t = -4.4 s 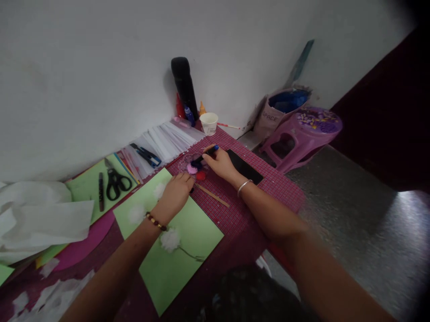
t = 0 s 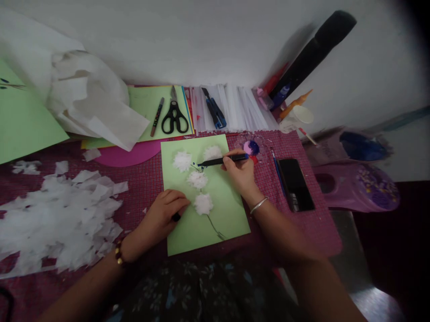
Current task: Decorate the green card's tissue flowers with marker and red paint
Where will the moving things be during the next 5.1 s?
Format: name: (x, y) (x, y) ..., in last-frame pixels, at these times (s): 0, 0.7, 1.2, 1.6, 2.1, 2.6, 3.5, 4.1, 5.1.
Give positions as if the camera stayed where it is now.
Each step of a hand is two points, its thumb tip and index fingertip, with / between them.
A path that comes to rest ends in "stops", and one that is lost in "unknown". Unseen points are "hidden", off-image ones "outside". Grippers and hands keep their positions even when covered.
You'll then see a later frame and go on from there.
black marker with blue end: (224, 160) (222, 161) (224, 158) (219, 162) (217, 162) (219, 161) (285, 149) (275, 149) (287, 156)
right hand: (223, 157)/(225, 158) (221, 158)/(223, 158) (226, 155)/(226, 156) (219, 160)/(220, 160) (217, 161)/(217, 160) (221, 158)/(222, 157) (290, 143)/(291, 148) (276, 147)/(276, 148) (299, 150)/(290, 154)

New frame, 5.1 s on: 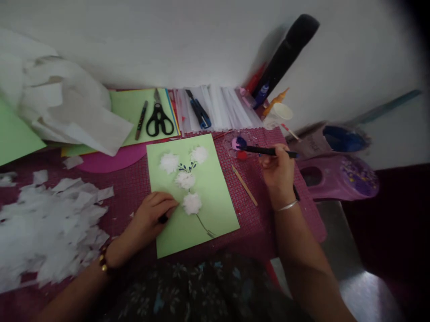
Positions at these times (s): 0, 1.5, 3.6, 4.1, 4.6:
black marker with blue end: (267, 151) (217, 186) (267, 145) (259, 142) (259, 143)
left hand: (168, 210)/(179, 207) (186, 238)/(194, 235) unknown
right hand: (277, 145)/(270, 150) (217, 187)/(218, 185) (268, 141)/(271, 143) (258, 140)/(259, 141) (258, 142)/(258, 142)

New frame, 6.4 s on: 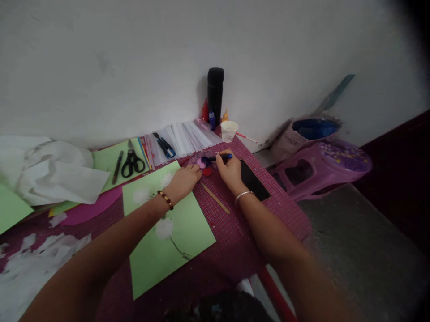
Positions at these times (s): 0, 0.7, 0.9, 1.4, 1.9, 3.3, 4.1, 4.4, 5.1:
black marker with blue end: (218, 157) (220, 155) (226, 154) (198, 181) (180, 200) (183, 199) (187, 217) stops
black marker cap: hidden hidden hidden (145, 258) (150, 287) hidden (151, 286) stops
left hand: (197, 176)/(198, 177) (198, 176)/(199, 178) (198, 176)/(198, 178) (148, 243)/(157, 232) (151, 267)/(164, 265) (140, 272)/(162, 261) (148, 273)/(163, 267) (148, 271)/(163, 265) (147, 271)/(164, 263)
right hand: (217, 155)/(218, 157) (220, 150)/(221, 154) (229, 146)/(229, 153) (200, 172)/(203, 175) (182, 194)/(183, 195) (184, 194)/(184, 196) (187, 217)/(187, 215) stops

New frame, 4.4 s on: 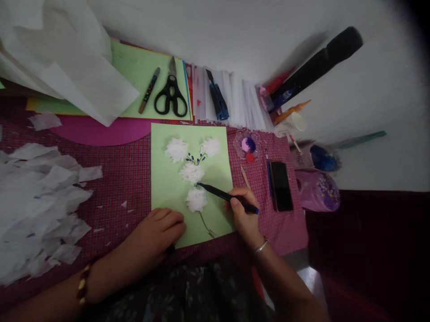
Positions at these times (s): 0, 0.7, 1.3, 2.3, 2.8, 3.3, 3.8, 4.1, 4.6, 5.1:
black marker with blue end: (228, 198) (227, 199) (228, 197) (282, 156) (278, 155) (273, 152) (275, 152) (277, 155) (288, 158) (235, 187)
right hand: (231, 197)/(230, 197) (228, 200)/(227, 198) (230, 198)/(228, 196) (283, 155)/(284, 155) (278, 154)/(277, 154) (274, 153)/(274, 153) (278, 151)/(277, 152) (280, 152)/(279, 153) (297, 157)/(293, 161) (235, 188)/(234, 184)

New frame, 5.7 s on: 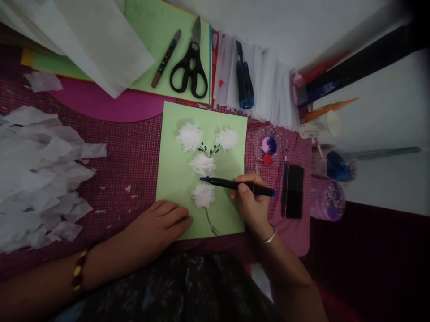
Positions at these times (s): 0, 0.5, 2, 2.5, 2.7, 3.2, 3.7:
black marker with blue end: (238, 186) (239, 187) (239, 185) (253, 179) (277, 173) (301, 178) (320, 178)
right hand: (238, 184)/(236, 184) (237, 189)/(235, 187) (237, 186)/(235, 184) (261, 181)/(258, 180) (291, 178)/(285, 178) (312, 181)/(309, 177) (332, 179)/(324, 176)

